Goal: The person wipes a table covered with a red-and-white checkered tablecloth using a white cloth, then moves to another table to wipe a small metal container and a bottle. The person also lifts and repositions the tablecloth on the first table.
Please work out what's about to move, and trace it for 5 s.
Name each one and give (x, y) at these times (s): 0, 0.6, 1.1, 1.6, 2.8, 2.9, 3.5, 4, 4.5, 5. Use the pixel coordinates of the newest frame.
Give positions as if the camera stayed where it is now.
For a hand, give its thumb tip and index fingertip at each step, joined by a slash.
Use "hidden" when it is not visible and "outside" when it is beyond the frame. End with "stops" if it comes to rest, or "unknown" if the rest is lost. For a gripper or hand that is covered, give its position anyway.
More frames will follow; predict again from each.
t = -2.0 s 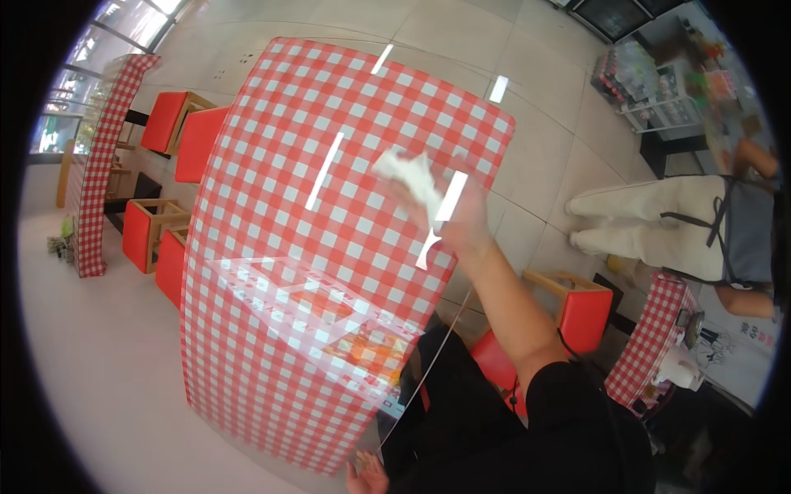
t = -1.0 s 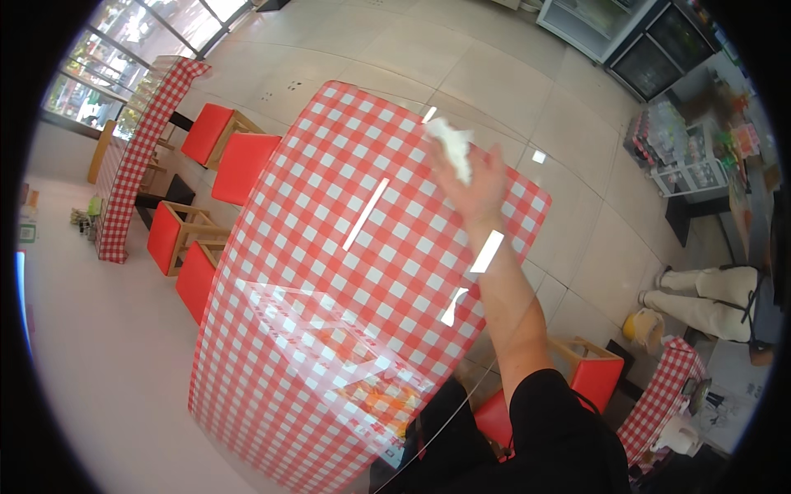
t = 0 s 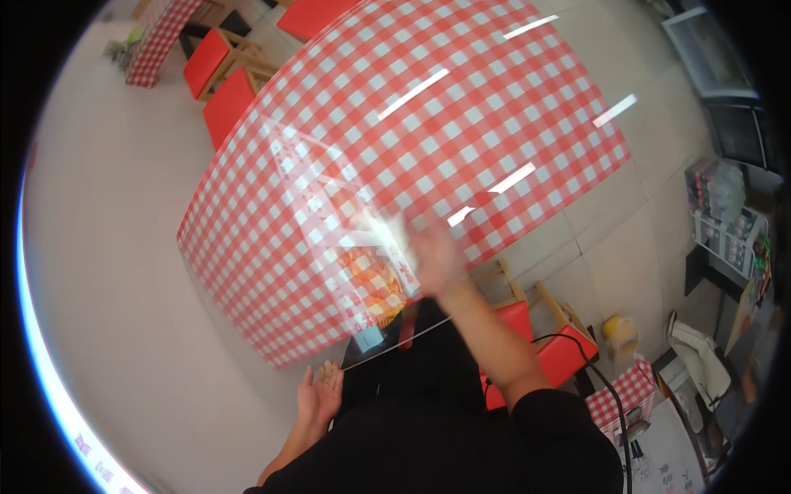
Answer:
crumpled white wiping cloth: (393, 237) (390, 246) (427, 306) (437, 298) (449, 289) (448, 287) (450, 287) (463, 291) (449, 301) (454, 298)
clear plastic table cover: (389, 179) (377, 198) (351, 214) (325, 221) (318, 213) (318, 212) (317, 213) (309, 224) (323, 221) (347, 206)
left hand: (307, 366)/(322, 363) (312, 363)/(327, 361) (326, 350)/(341, 347) (335, 347)/(347, 343) (295, 363)/(304, 356) (295, 363)/(304, 356) (307, 352)/(313, 338) (296, 360)/(299, 342) (296, 357)/(299, 339) (299, 366)/(312, 359)
right hand: (404, 247)/(385, 225) (429, 230)/(385, 227) (459, 296)/(423, 289) (438, 289)/(437, 288) (445, 281)/(448, 279) (445, 281)/(448, 278) (446, 282)/(447, 278) (459, 288)/(459, 285) (441, 300)/(442, 292) (450, 298)/(450, 291)

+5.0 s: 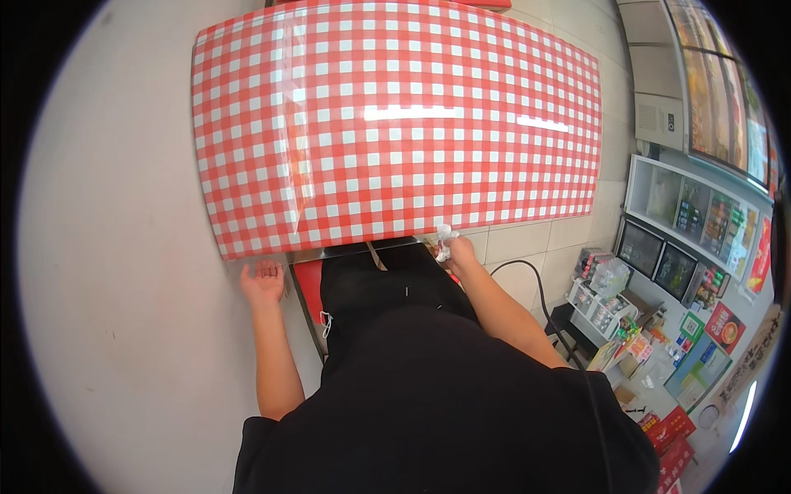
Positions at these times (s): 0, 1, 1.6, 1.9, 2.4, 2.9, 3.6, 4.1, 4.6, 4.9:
crumpled white wiping cloth: (444, 243) (419, 244) (422, 250) (421, 250) (422, 248) (422, 249) (418, 253) (419, 275) (437, 253) (441, 255)
clear plastic table cover: (405, 126) (385, 118) (389, 118) (388, 116) (390, 116) (390, 116) (388, 120) (395, 122) stops
left hand: (242, 265)/(258, 260) (272, 259)/(284, 257) (265, 260)/(283, 242) (259, 257)/(283, 242) (257, 270)/(283, 245) (259, 267)/(282, 245) (259, 267)/(282, 250) (245, 266)/(256, 259) (227, 255)/(237, 260) (229, 263)/(237, 269)
right hand: (444, 242)/(440, 237) (419, 244)/(415, 240) (422, 247)/(414, 241) (421, 247)/(414, 242) (421, 246)/(415, 241) (422, 246)/(417, 241) (418, 247)/(414, 243) (417, 254)/(412, 259) (441, 223)/(436, 232) (443, 226)/(437, 236)

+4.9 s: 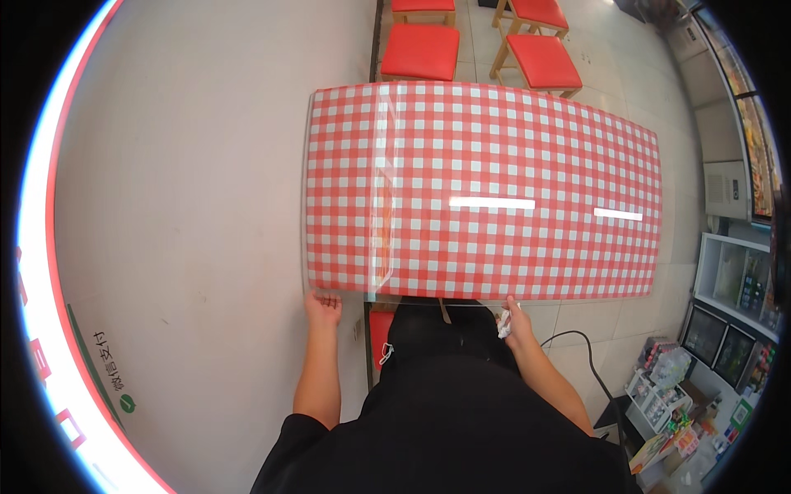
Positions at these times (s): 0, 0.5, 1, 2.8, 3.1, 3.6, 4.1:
crumpled white wiping cloth: (504, 324) (507, 322) (504, 325) outside (631, 444) (661, 362) hidden
clear plastic table cover: (484, 194) (485, 192) (489, 194) (556, 152) stops
left hand: (312, 289)/(319, 296) (318, 284)/(321, 292) (323, 283)/(325, 287) (627, 300)/(633, 289) (623, 292)/(622, 285) (719, 280)/(712, 279) unknown
right hand: (510, 296)/(503, 306) (512, 295)/(504, 304) (510, 297)/(503, 306) outside (638, 442)/(636, 439) (668, 357)/(661, 358) (731, 261)/(729, 254)

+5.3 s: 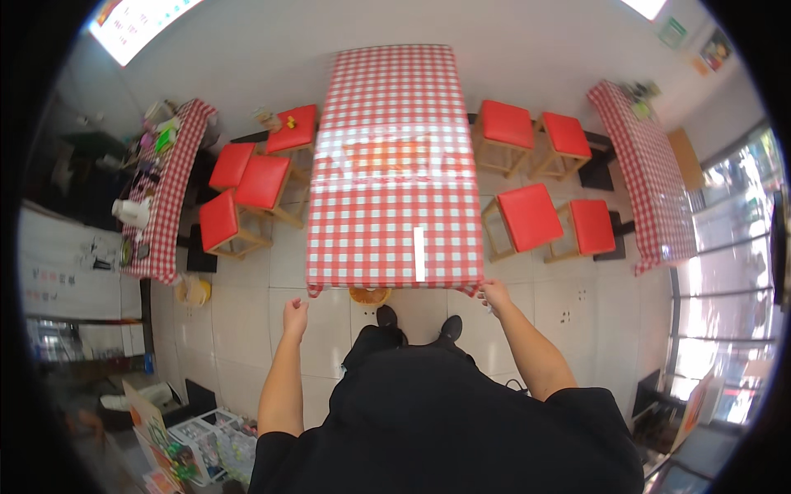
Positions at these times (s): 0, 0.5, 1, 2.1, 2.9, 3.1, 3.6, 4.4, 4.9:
clear plastic table cover: (394, 158) (389, 154) (390, 148) (389, 142) stops
left hand: (304, 302)/(298, 300) (318, 278)/(313, 279) (310, 270)/(306, 278) (297, 258)/(298, 276) (309, 265)/(312, 282) (304, 266)/(306, 284) (297, 266)/(298, 285) (301, 264)/(305, 282) (306, 266)/(308, 282)
right hand: (479, 287)/(476, 284) (483, 280)/(484, 278) (480, 278)/(478, 279) (475, 258)/(476, 276) (495, 257)/(499, 278) (489, 261)/(493, 281) (477, 266)/(479, 286) (485, 265)/(488, 285) (486, 261)/(489, 280)

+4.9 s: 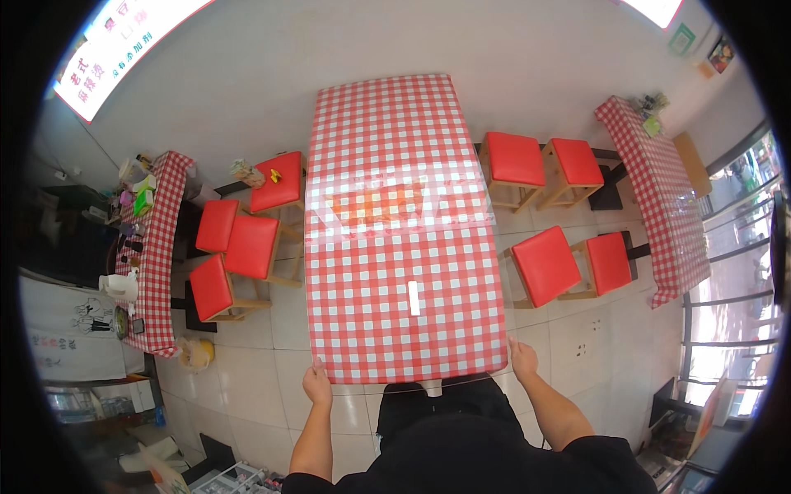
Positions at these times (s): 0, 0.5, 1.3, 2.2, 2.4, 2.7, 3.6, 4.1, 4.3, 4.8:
left hand: (317, 360)/(322, 372) (314, 355)/(319, 370) (303, 360)/(308, 379) (317, 366)/(324, 378) (308, 366)/(313, 381) (301, 360)/(303, 377) (319, 358)/(324, 371) stops
right hand: (512, 338)/(514, 354) (509, 340)/(511, 358) (506, 351)/(506, 368) (522, 350)/(522, 366) (511, 354)/(509, 371) (502, 356)/(499, 372) (512, 343)/(514, 360) stops

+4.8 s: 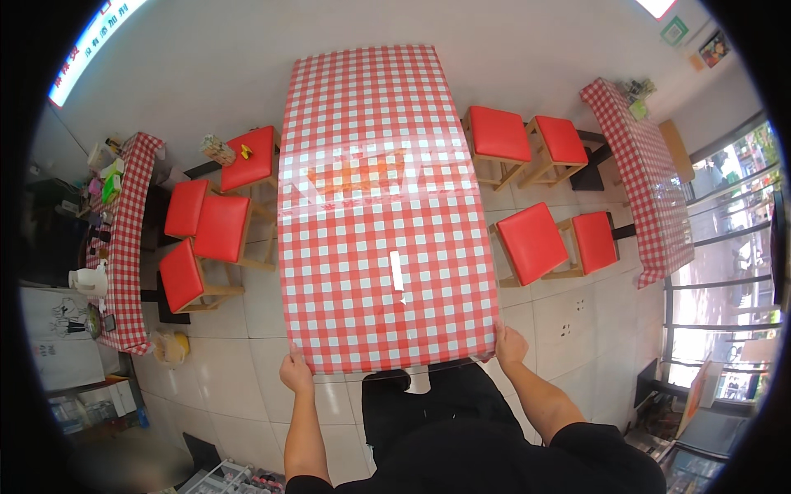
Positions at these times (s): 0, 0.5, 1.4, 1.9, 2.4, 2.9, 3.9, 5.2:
clear plastic table cover: (378, 191) (379, 188) (379, 210) (376, 213) (377, 211) (377, 209) (369, 242) (377, 221)
left hand: (293, 345)/(300, 361) (293, 345)/(300, 359) (300, 362)/(285, 363) (320, 381)/(298, 364) (318, 382)/(297, 370) (315, 377)/(306, 377) (337, 379)/(348, 366) (318, 385)/(338, 357)
right hand: (500, 323)/(502, 337) (501, 325)/(503, 340) (499, 332)/(515, 343) (486, 360)/(503, 337) (487, 360)/(504, 342) (484, 359)/(500, 348) (413, 364)/(403, 369) (414, 361)/(403, 370)

